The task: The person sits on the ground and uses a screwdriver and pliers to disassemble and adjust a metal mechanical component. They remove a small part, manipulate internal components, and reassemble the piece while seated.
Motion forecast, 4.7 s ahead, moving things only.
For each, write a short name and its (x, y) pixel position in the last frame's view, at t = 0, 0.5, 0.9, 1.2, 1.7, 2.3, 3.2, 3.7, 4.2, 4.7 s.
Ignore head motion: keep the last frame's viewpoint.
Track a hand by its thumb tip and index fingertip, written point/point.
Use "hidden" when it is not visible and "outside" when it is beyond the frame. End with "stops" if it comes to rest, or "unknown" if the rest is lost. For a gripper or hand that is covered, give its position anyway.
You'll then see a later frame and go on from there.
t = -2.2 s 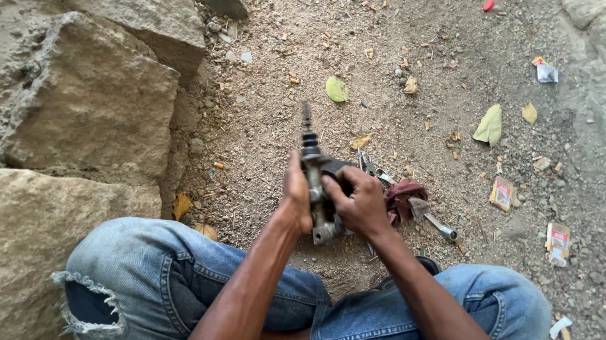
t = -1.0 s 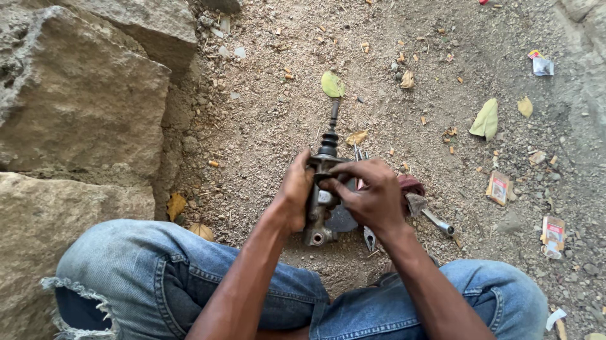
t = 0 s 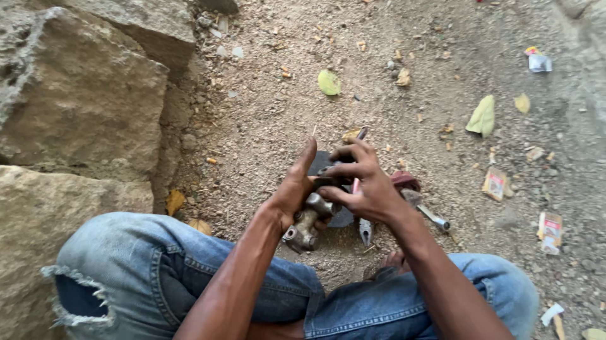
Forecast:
metal brake master cylinder with rubber boot and push rod: (322, 198) (323, 196) (312, 180) (310, 184) (311, 181) (313, 178) (318, 180) (317, 177) (310, 185) (300, 181)
small dark piece of sandpaper: (329, 181) (338, 178) (341, 163) (317, 169) (327, 170) (337, 162) (338, 166) (339, 170) (338, 178) (332, 180)
left hand: (308, 140)/(339, 186) (301, 135)/(330, 157) (325, 166)/(328, 190) (300, 212)/(299, 193) (304, 205)/(298, 192) (299, 191)/(293, 184) (297, 184)/(299, 184) (302, 198)/(298, 190) (296, 194)/(308, 163) (285, 178)/(278, 181)
right hand: (325, 199)/(324, 181) (323, 192)/(331, 181) (324, 176)/(327, 165) (312, 180)/(326, 173) (315, 178)/(323, 170) (324, 165)/(329, 159) (334, 158)/(338, 156) (336, 174)/(335, 167) (335, 182)/(335, 181) (331, 181)/(329, 181)

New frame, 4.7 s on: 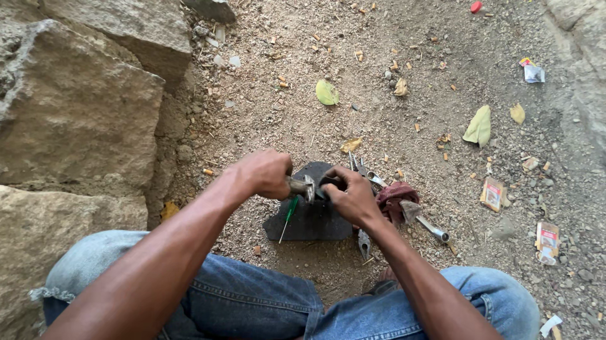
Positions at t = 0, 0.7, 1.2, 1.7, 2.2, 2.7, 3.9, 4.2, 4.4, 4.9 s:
metal brake master cylinder with rubber boot and push rod: (296, 186) (305, 191) stops
small dark piece of sandpaper: (329, 185) (324, 189) (327, 202) (328, 197) (328, 187) (335, 202) (330, 198) (327, 202) (328, 202) (334, 193)
left hand: (281, 183)/(274, 187) (312, 206)/(280, 200) (312, 205)/(281, 200) (310, 200)/(279, 198) (311, 202)/(279, 201) (315, 203)/(281, 200) (304, 195)/(280, 195) (312, 195)/(281, 194) (312, 200)/(280, 196) (313, 202)/(280, 200)
right hand: (327, 187)/(325, 186) (321, 188)/(325, 190) (320, 197)/(325, 201) (319, 191)/(326, 195) (319, 184)/(326, 188) (327, 195)/(328, 197) (317, 193)/(325, 192) (321, 197)/(324, 194) (326, 200)/(329, 198) (324, 191)/(332, 192)

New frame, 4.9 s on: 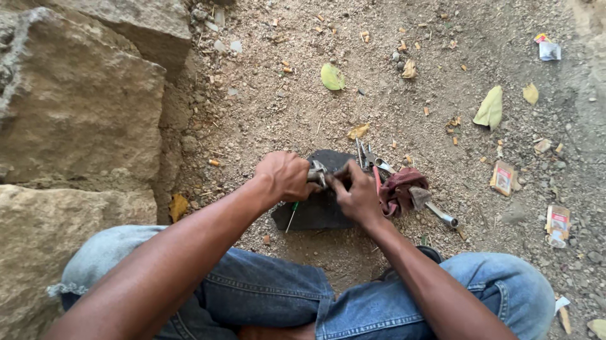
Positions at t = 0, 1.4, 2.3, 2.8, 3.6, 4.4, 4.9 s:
metal brake master cylinder with rubber boot and push rod: (312, 175) (314, 175) (316, 172) (302, 154) (329, 171) (321, 175) (322, 175)
small dark piece of sandpaper: (338, 178) (327, 172) (362, 160) (350, 147) (348, 153) stops
left hand: (317, 188)/(284, 186) (307, 182)/(291, 189) (316, 178)/(297, 184) (311, 150)/(316, 157) (325, 155)/(315, 145) (315, 156)/(311, 148) (309, 156)/(312, 151)
right hand: (327, 176)/(336, 177) (326, 176)/(335, 180) (359, 155)/(361, 154) (338, 149)/(345, 139) (349, 152)/(348, 147) (338, 155)/(338, 151) (339, 154)/(340, 152)

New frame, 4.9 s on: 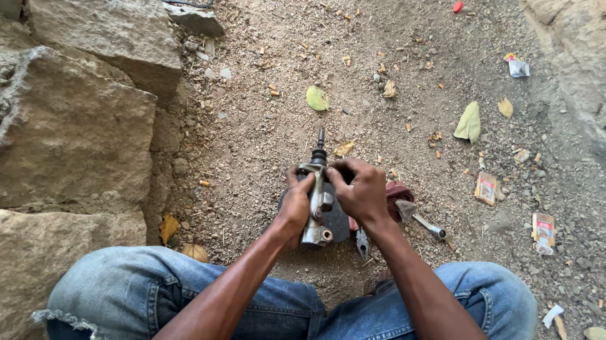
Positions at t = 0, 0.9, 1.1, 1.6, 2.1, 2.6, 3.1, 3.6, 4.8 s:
small dark piece of sandpaper: (341, 174) (341, 173) (338, 178) (335, 178) (350, 173) (337, 176) (339, 178) (336, 181) (368, 162)
left hand: (304, 175)/(307, 170) (304, 174)/(305, 168) (305, 176)/(304, 169) (303, 175)/(309, 172) (304, 173)/(310, 169) (306, 172)/(309, 168) (310, 172)/(319, 174) (306, 175)/(309, 170) (299, 172)/(320, 171)
right hand: (333, 172)/(334, 170) (331, 175)/(330, 174) (327, 180)/(325, 178) (329, 182)/(329, 177) (339, 170)/(341, 170) (330, 172)/(331, 168) (330, 177)/(329, 174) (323, 186)/(319, 183) (352, 161)/(350, 157)

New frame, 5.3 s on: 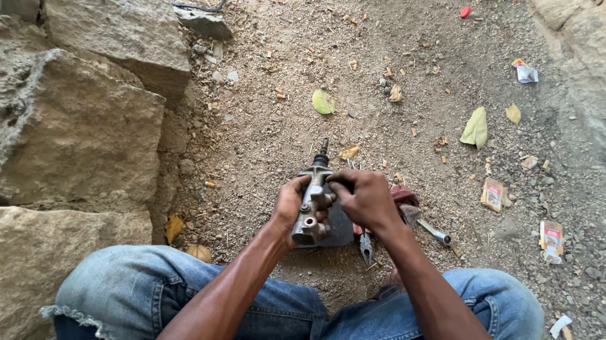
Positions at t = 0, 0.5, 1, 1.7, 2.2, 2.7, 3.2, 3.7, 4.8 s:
metal brake master cylinder with rubber boot and push rod: (313, 195) (312, 185) (307, 177) (321, 166) (322, 167) (311, 166) (318, 166) (323, 164) (326, 170)
small dark piece of sandpaper: (342, 183) (347, 181) (355, 181) (347, 169) (358, 175) (331, 206) (329, 195) (335, 190) (335, 195)
left hand: (306, 180)/(325, 183) (303, 171)/(322, 172) (306, 174)/(318, 161) (296, 150)/(324, 204) (314, 169)/(327, 176) (304, 159)/(322, 168) (313, 168)/(322, 175) (316, 168)/(327, 177) (320, 172)/(324, 185)
right hand: (337, 187)/(331, 181) (337, 180)/(332, 173) (351, 187)/(345, 182) (341, 169)/(334, 171) (354, 170)/(350, 167) (318, 209)/(318, 196) (340, 199)/(326, 199) (345, 193)/(330, 188) (346, 198)/(329, 198)

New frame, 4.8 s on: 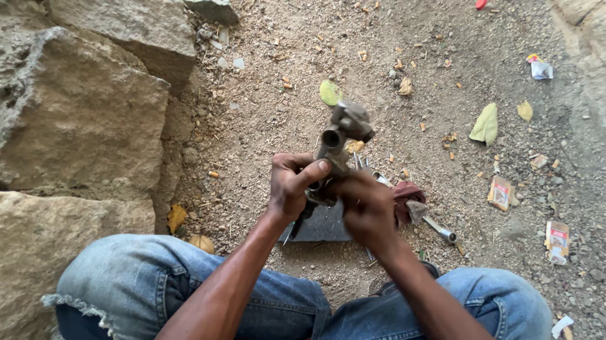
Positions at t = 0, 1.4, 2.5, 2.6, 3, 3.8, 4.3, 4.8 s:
metal brake master cylinder with rubber boot and push rod: (329, 162) (327, 154) (327, 158) (326, 157) (322, 156) (313, 157) (313, 148) (320, 151)
small dark piece of sandpaper: (336, 188) (347, 176) (329, 187) (335, 182) (348, 172) (321, 183) (332, 192) hidden
left hand: (322, 165)/(325, 178) (318, 161)/(334, 161) (324, 164)/(312, 175) (321, 164)/(314, 174) (318, 164)/(311, 172) (311, 155)/(309, 173) (307, 156)/(304, 167) (322, 162)/(304, 174)
right hand: (347, 191)/(330, 191) (358, 180)/(346, 183) (327, 196)/(324, 186) (332, 187)/(330, 175) (345, 178)/(343, 172) (332, 191)/(324, 178) (331, 194)/(334, 187) (318, 202)/(320, 177)

